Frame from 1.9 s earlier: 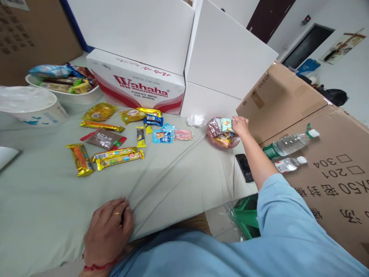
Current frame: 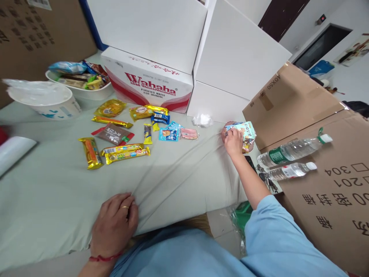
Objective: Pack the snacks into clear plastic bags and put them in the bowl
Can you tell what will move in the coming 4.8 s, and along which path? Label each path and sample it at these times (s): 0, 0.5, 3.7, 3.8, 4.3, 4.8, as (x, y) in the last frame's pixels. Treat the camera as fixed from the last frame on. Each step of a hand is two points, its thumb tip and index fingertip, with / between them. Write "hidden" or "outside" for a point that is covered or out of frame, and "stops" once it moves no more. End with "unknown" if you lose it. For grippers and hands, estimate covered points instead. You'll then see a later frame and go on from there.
pink bowl of snacks: (239, 138) (238, 138) (245, 111) stops
white paper cup with blue print: (47, 101) (47, 101) (47, 101) (47, 101) (47, 101) (119, 131)
wad of clear plastic bags: (38, 91) (38, 91) (38, 91) (38, 91) (38, 91) (116, 124)
left hand: (134, 203)/(138, 199) (134, 202)/(136, 199) (133, 203)/(139, 198) (128, 205)/(135, 200) (51, 123)/(39, 108) (93, 144)/(105, 140)
right hand: (228, 137)/(226, 132) (230, 147)/(230, 142) (198, 123)/(196, 117) (197, 126)/(194, 121) (220, 153)/(218, 144) unknown

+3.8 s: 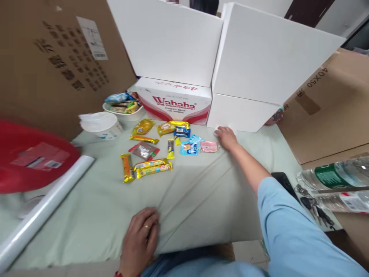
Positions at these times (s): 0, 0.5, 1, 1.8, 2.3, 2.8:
white paper cup with blue print: (103, 127) (103, 127) (145, 151) (187, 211) (197, 219) (178, 211)
wad of clear plastic bags: (96, 121) (96, 121) (144, 146) (188, 212) (197, 206) hidden
left hand: (151, 223)/(158, 219) (102, 146)/(95, 135) (126, 165)/(135, 161) (169, 221)/(172, 207) (175, 224)/(185, 220) (164, 241)/(177, 236)
right hand: (218, 137)/(215, 133) (245, 169)/(242, 159) unknown

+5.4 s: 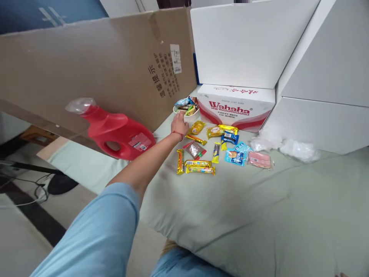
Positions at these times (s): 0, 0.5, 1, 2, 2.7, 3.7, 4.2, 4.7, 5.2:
white square plastic bowl: (187, 112) (186, 126) (218, 136) hidden outside (329, 168) (333, 172) stops
bunch of assorted wafer and cookie packets: (187, 105) (185, 120) (211, 123) (228, 144) stops
left hand: (186, 125)/(185, 115) (190, 135)/(188, 135) (210, 138)/(209, 138) unknown

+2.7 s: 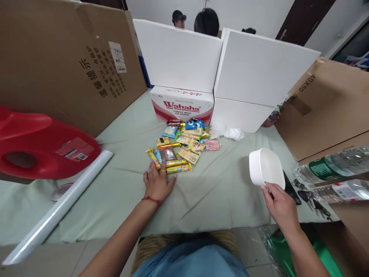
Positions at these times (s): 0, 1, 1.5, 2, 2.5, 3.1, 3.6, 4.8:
white square plastic bowl: (267, 169) (246, 138) stops
clear plastic sheet: hidden hidden hidden (194, 191) (197, 193) (195, 193) (189, 197) (208, 191)
left hand: (173, 175)/(163, 161) (156, 187)/(152, 180) (153, 187)/(151, 180) (193, 197)/(194, 197) (193, 192)/(198, 195) (189, 194)/(193, 201) (186, 194)/(186, 205) (201, 199)/(200, 197)
right hand: (263, 186)/(260, 184) (246, 140)/(244, 137) (227, 139)/(225, 139) (196, 198)/(198, 196) (199, 204)/(200, 198) (194, 204)/(194, 205) (192, 202)/(196, 204) (215, 184)/(218, 186)

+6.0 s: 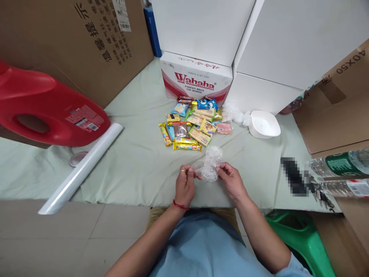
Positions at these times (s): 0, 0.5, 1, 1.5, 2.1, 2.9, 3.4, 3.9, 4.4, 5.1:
clear plastic sheet: (210, 164) (215, 167) (212, 169) (209, 166) (214, 155) (198, 175) (203, 185) (206, 187) (206, 186) (208, 176)
left hand: (192, 166)/(194, 171) (190, 173)/(189, 166) (199, 172)/(201, 173) (191, 165)/(186, 168) (177, 168)/(175, 170) (187, 186)/(190, 177) (197, 174)/(198, 171) (203, 180)/(194, 163) (176, 164)/(177, 171) (190, 168)/(196, 164)
right hand: (215, 168)/(216, 170) (221, 170)/(223, 172) (222, 167)/(223, 166) (224, 165)/(225, 167) (243, 162)/(244, 162) (213, 173)/(206, 174) (215, 178)/(203, 180) (220, 183)/(212, 184) (236, 181)/(228, 182) (227, 179)/(227, 164)

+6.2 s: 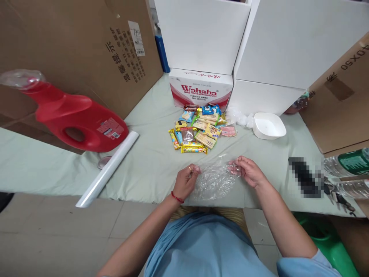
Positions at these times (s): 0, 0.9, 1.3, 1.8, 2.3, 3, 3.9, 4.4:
clear plastic sheet: (215, 180) (214, 183) (217, 191) (217, 184) (211, 184) (217, 189) (215, 185) (209, 183)
left hand: (199, 168)/(201, 174) (186, 161)/(186, 157) (194, 167)/(192, 154) (194, 165)/(191, 163) (194, 164)/(187, 154) (200, 179)/(203, 168) (193, 174)/(189, 160) (190, 169)/(187, 158)
right hand: (234, 162)/(237, 164) (241, 166)/(241, 165) (214, 168)/(211, 164) (224, 149)/(224, 152) (217, 154)/(213, 153) (226, 153)/(225, 155) (197, 140)/(194, 141) (219, 193)/(222, 173)

